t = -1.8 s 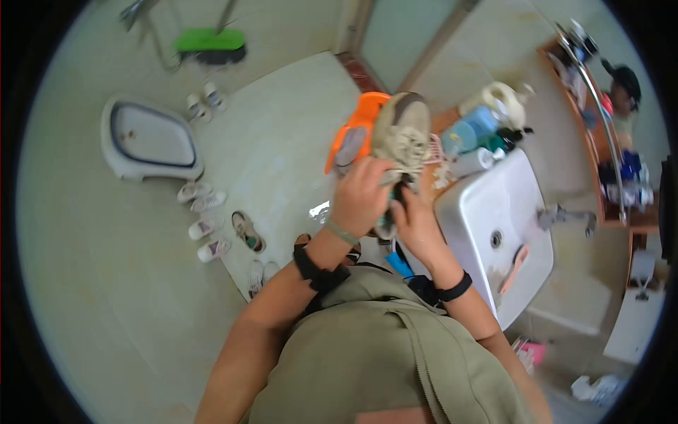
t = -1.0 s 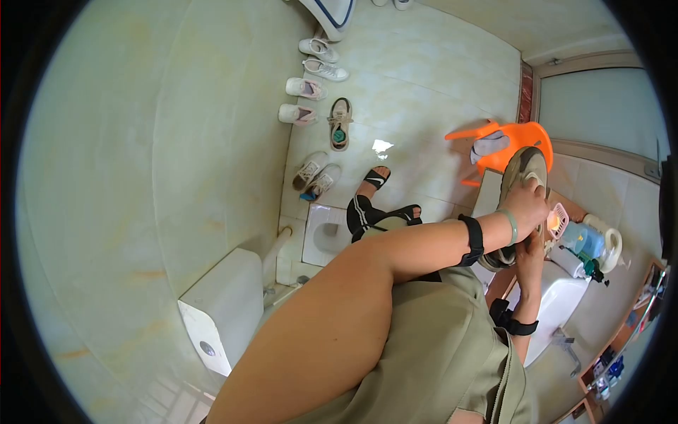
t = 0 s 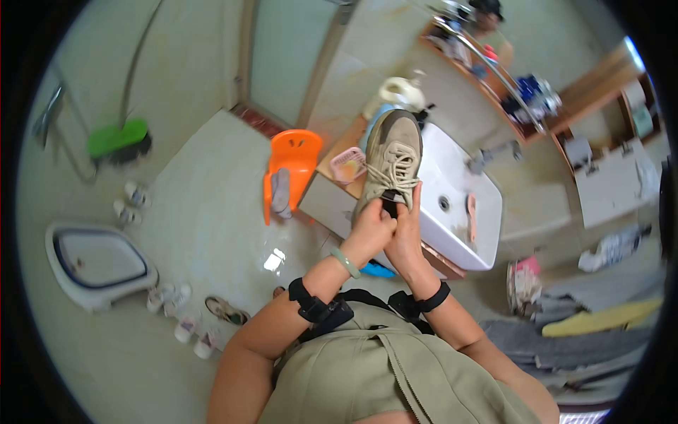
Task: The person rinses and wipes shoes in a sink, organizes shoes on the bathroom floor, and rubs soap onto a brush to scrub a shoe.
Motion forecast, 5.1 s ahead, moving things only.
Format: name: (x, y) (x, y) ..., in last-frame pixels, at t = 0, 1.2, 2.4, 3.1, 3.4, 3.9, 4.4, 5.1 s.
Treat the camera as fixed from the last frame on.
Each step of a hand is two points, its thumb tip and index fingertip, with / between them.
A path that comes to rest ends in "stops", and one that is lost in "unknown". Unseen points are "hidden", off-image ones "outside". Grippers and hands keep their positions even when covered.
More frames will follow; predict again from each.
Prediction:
beige lace-up sneaker: (392, 175) (457, 188) (451, 189) (440, 194) (433, 195) stops
pink scrub brush: (471, 216) hidden hidden (467, 207) (471, 202) (464, 194) (466, 190) (469, 193)
left hand: (393, 214)/(397, 209) (459, 177)/(458, 182) (454, 169)/(457, 176) (445, 178)/(443, 182) (436, 177)/(435, 182) stops
right hand: (385, 212)/(390, 193) (485, 159)/(486, 154) (485, 164)/(485, 160) (461, 221)/(465, 207) (463, 217)/(470, 206) (460, 212)/(463, 202) (465, 209)/(467, 196) (469, 202)/(465, 199)

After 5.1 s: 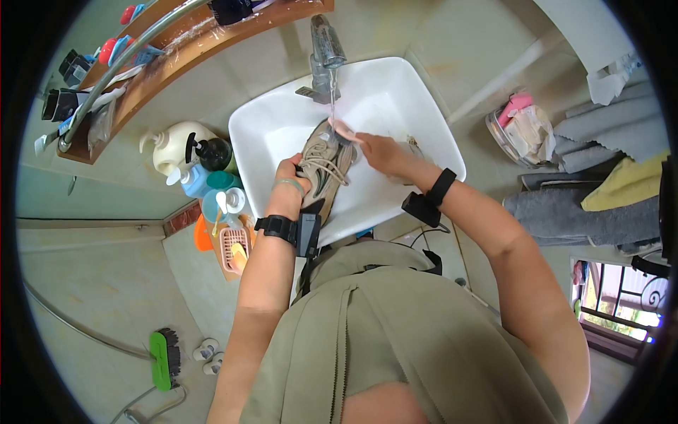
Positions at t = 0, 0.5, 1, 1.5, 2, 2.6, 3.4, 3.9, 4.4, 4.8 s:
beige lace-up sneaker: (324, 171) (318, 169) (320, 171) (320, 158) (318, 158) (328, 158) stops
pink scrub brush: (350, 134) (327, 183) (340, 156) (345, 130) (323, 147) (367, 145) (363, 138) (361, 127) (370, 136) (343, 141)
left hand: (300, 153)/(307, 149) (291, 153)/(302, 150) (294, 156)/(305, 153) (339, 158)/(337, 152) (335, 161)/(332, 151) (326, 151)/(328, 144) (324, 151)/(326, 145) (323, 151)/(325, 144) (325, 152)/(328, 144) (362, 177)/(348, 167)
right hand: (362, 144)/(357, 138) (353, 205)/(337, 180) (366, 177)/(351, 158) (355, 155)/(343, 132) (350, 166)/(333, 141) (389, 165)/(379, 141) (386, 160)/(376, 133) (380, 152)/(373, 127) (393, 166)/(386, 138) (366, 159)/(349, 135)

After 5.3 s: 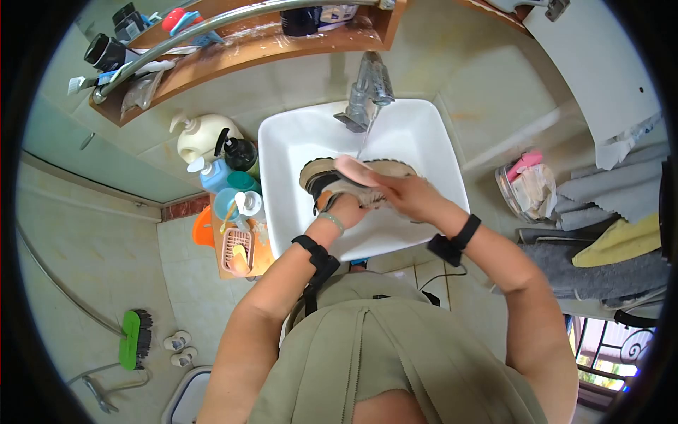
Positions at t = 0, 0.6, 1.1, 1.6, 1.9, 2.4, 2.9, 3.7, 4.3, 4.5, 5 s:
beige lace-up sneaker: (355, 184) (354, 178) (354, 181) (348, 172) (349, 172) (359, 192) (339, 181) (341, 170) (337, 176) (340, 179) (344, 174)
pink scrub brush: (362, 174) (359, 169) (349, 173) (368, 162) (413, 154) (409, 166) (404, 164) (386, 188) (336, 143) (339, 154) (340, 140)
left hand: (371, 207)/(367, 193) (357, 192)/(358, 184) (360, 197)/(360, 189) (353, 183)/(349, 172) (354, 170)/(350, 164) (341, 173)/(341, 171) (314, 179)/(317, 177) (357, 185)/(352, 184) (361, 191)/(352, 202) (357, 190)/(352, 197) (361, 190)/(358, 188)
right hand: (383, 186)/(375, 170) (383, 176)/(372, 164) (377, 183)/(367, 170) (388, 172)/(377, 160) (426, 168)/(423, 155) (424, 180)/(422, 166) (423, 181)/(419, 166) (406, 208)/(397, 184) (350, 156)/(342, 136) (357, 168)/(346, 148) (355, 153)/(345, 137)

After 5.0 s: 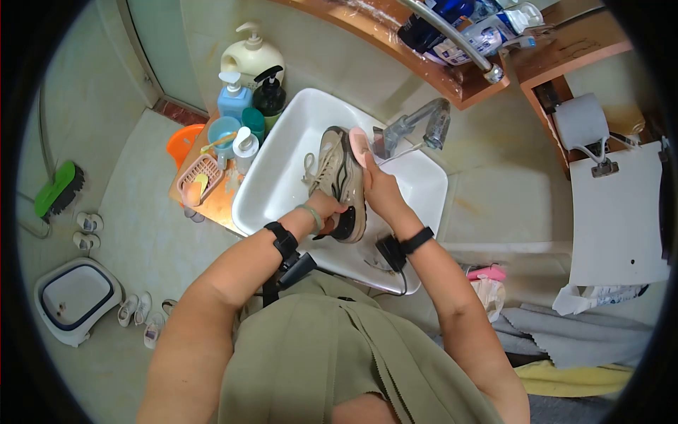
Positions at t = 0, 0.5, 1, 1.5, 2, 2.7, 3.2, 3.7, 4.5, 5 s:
beige lace-up sneaker: (340, 182) (332, 185) (336, 184) (336, 183) (336, 190) (337, 205) (334, 204) (338, 201) (346, 158) (346, 159)
pink scrub brush: (361, 152) (358, 160) (367, 235) (360, 224) (359, 193) (344, 156) (335, 144) (366, 233) (407, 193) (398, 171)
left hand: (345, 206)/(342, 202) (335, 205)/(330, 202) (341, 199)/(337, 203) (342, 201)/(337, 203) (342, 211)/(334, 208) (338, 224)/(331, 219) (334, 231)/(329, 227) (341, 222)/(336, 218) (370, 149)/(375, 153) (372, 148)/(371, 161)
right hand: (365, 171)/(366, 152) (365, 180)/(366, 159) (377, 255)/(379, 228) (372, 251)/(373, 223) (370, 220)/(371, 193) (356, 175)/(355, 156) (344, 156)/(345, 143) (383, 259)/(379, 234) (413, 228)/(419, 197) (398, 204)/(408, 176)

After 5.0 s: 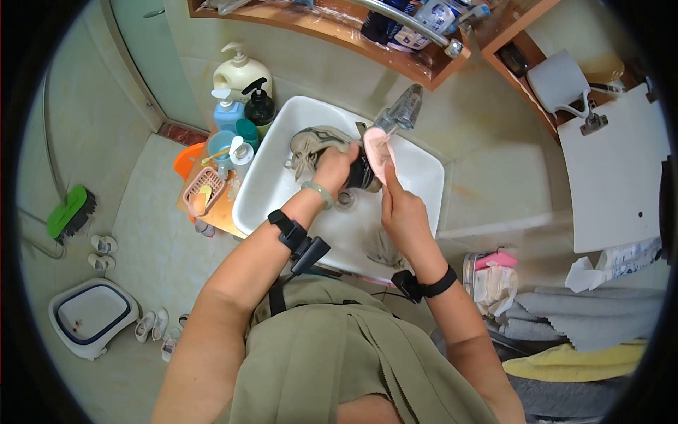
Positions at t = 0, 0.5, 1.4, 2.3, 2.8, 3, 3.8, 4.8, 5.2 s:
beige lace-up sneaker: (333, 155) (328, 163) (333, 171) (348, 179) (339, 175) (322, 167) (346, 189) (330, 190) (347, 191)
pink scrub brush: (380, 159) (378, 157) (382, 177) (381, 176) (364, 172) (368, 214) (419, 190) (361, 192) (401, 175)
left hand: (356, 141)/(357, 154) (351, 134)/(360, 143) (358, 143)/(363, 152) (354, 128)/(357, 132) (333, 125)/(335, 130) (301, 120)/(301, 125) (371, 180)/(358, 180) (331, 190)/(332, 181) (357, 188)/(346, 186)
right hand: (385, 191)/(392, 163) (381, 196)/(390, 161) (388, 213)/(394, 183) (384, 216)/(388, 184) (375, 213)/(376, 181) (380, 243)/(378, 214) (419, 214)/(428, 196) (342, 208)/(365, 196) (386, 192)/(409, 175)

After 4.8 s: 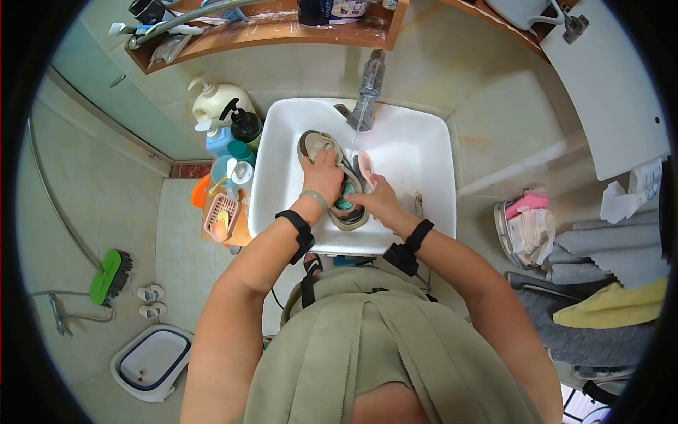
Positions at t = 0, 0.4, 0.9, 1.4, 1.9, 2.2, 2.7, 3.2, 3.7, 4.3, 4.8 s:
beige lace-up sneaker: (335, 180) (352, 176) (343, 177) (342, 178) (339, 166) (340, 162) (340, 162) (340, 162) (345, 179) (338, 192) (334, 194)
pink scrub brush: (366, 173) (401, 144) (402, 140) (404, 146) (392, 151) (393, 148) (393, 148) (392, 148) (399, 153) (393, 155) (367, 191)
left hand: (336, 179)/(334, 171) (358, 170)/(348, 171) (347, 164)/(334, 138) (345, 166)/(331, 98) (341, 152)/(333, 91) (345, 151)/(333, 96) (344, 149)/(338, 95) (345, 156)/(339, 100) (346, 166)/(338, 163) (344, 180)/(338, 172) (346, 180)/(338, 172)
right hand: (351, 194)/(372, 174) (391, 165)/(410, 141) (378, 158)/(406, 139) (395, 158)/(409, 146) (374, 174)/(396, 155) (377, 167)/(395, 157) (378, 167)/(396, 155) (378, 169)/(399, 155) (401, 176)/(410, 156) (404, 173)/(409, 149) (380, 192)/(382, 193)

